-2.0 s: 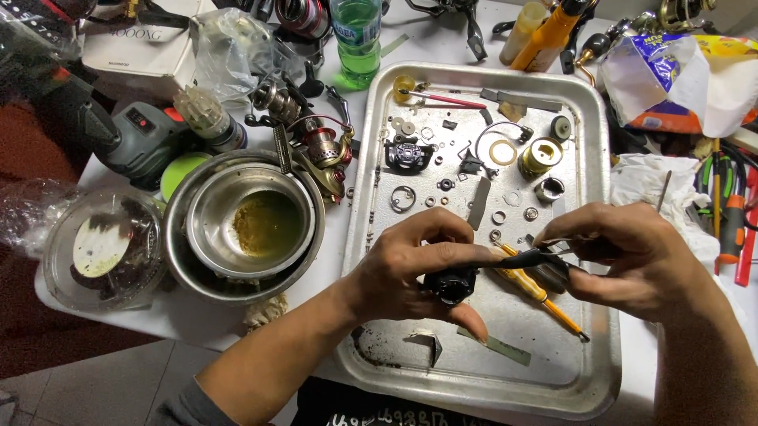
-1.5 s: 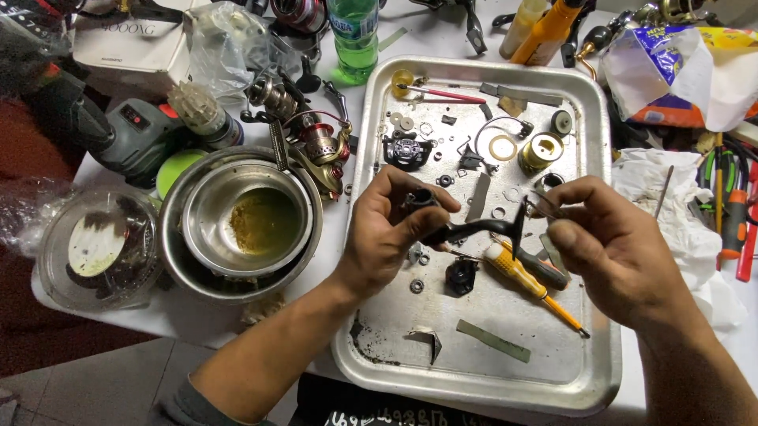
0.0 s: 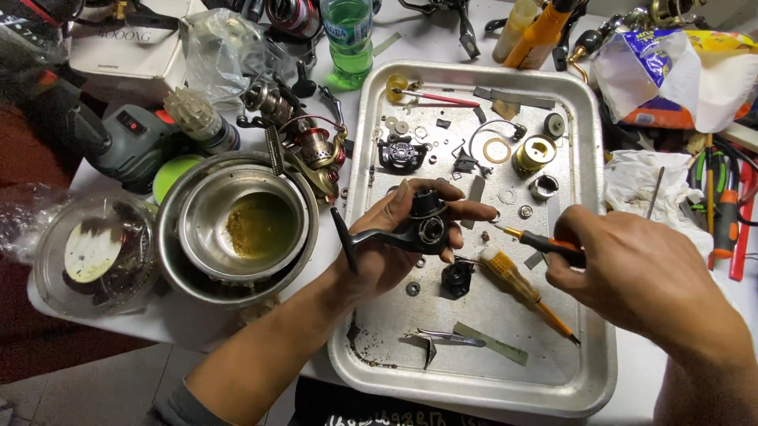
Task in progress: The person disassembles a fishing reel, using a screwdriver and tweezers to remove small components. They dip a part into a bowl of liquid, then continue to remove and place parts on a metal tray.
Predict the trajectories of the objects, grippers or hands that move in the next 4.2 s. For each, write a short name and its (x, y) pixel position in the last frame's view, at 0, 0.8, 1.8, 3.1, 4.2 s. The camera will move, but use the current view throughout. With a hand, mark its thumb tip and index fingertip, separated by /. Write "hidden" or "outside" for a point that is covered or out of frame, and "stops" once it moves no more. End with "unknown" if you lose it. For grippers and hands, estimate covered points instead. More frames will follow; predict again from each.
black fishing reel body: (415, 231) (437, 243) (445, 261) (422, 233) (381, 198)
small black and orange screwdriver: (547, 245) (539, 271) (512, 273) (457, 294) (439, 228)
left hand: (407, 190)/(456, 196) (435, 207)/(474, 208) (457, 230)/(478, 226) (408, 193)/(451, 204) (356, 160)/(369, 154)
right hand: (556, 262)/(575, 243) (533, 277)/(540, 261) (507, 280)/(499, 266) (443, 278)/(452, 268) (433, 234)/(419, 218)

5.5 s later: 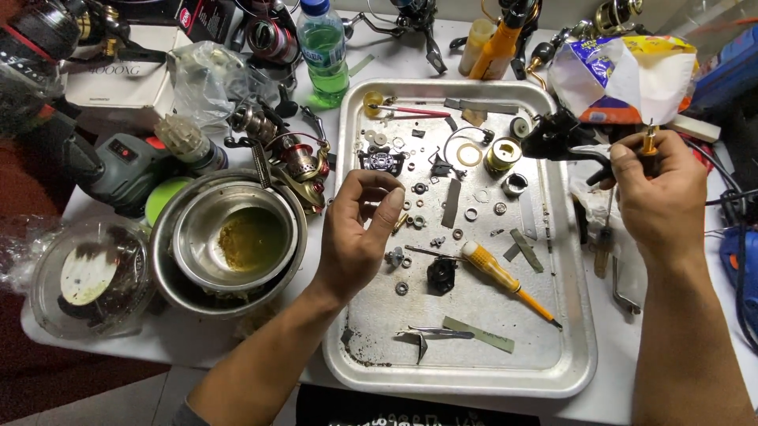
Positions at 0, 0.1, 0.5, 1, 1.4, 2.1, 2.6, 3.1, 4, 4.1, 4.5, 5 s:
black fishing reel body: (563, 142) (564, 143) (545, 155) stops
small black and orange screwdriver: (649, 154) (648, 155) (605, 170) (607, 166) (526, 223) (495, 282) (472, 325) (472, 325) (604, 265) (602, 266) hidden hidden
V-shaped metallic reel cover: (416, 342) (416, 342) (416, 342) (416, 342) (416, 342) (409, 335) (507, 226) (532, 198) stops
left hand: (399, 198)/(397, 190) (399, 197)/(397, 190) (401, 198)/(401, 194) (403, 200)/(403, 195) (408, 200)/(406, 213) (407, 206)/(405, 217) (402, 204)/(401, 215) (407, 201)/(405, 214) (418, 213)/(412, 232) (416, 213)/(415, 229) (418, 213)/(414, 220) (391, 196)/(395, 201)
right hand: (618, 146)/(620, 152) (620, 150)/(626, 157) (580, 168)/(593, 176) (591, 163)/(602, 159) (509, 235)/(519, 227) (426, 358)/(420, 348) (503, 243)/(503, 235) (495, 249)/(510, 240) (601, 256)/(618, 263) (598, 254)/(617, 270) (453, 332)/(460, 320) (515, 293)/(522, 285)

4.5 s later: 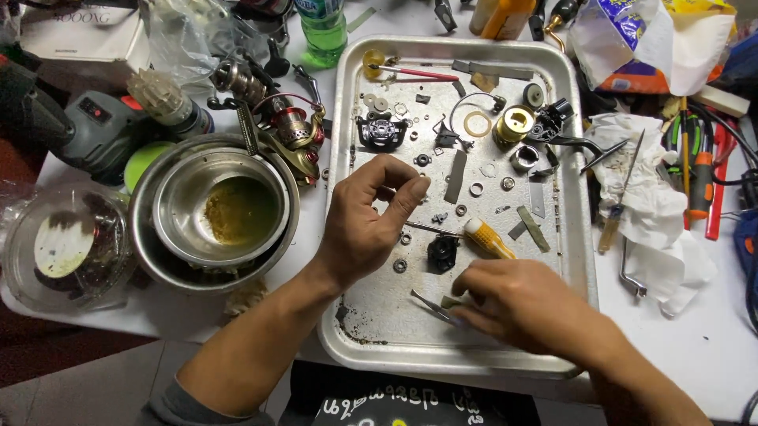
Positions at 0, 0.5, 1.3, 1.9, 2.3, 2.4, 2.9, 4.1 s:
left hand: (423, 186)/(418, 194) (393, 166)/(398, 172) (107, 212)/(170, 217) outside/(5, 354) (11, 367)/(2, 359) (1, 364)/(5, 372) (234, 314)/(238, 297) (462, 247)/(460, 242)
right hand: (454, 313)/(462, 301) (523, 275)/(530, 266) (568, 227)/(583, 217) (560, 231)/(574, 212) (559, 228)/(569, 206) (559, 219)/(569, 198) (523, 215)/(526, 197) (479, 247)/(481, 236)

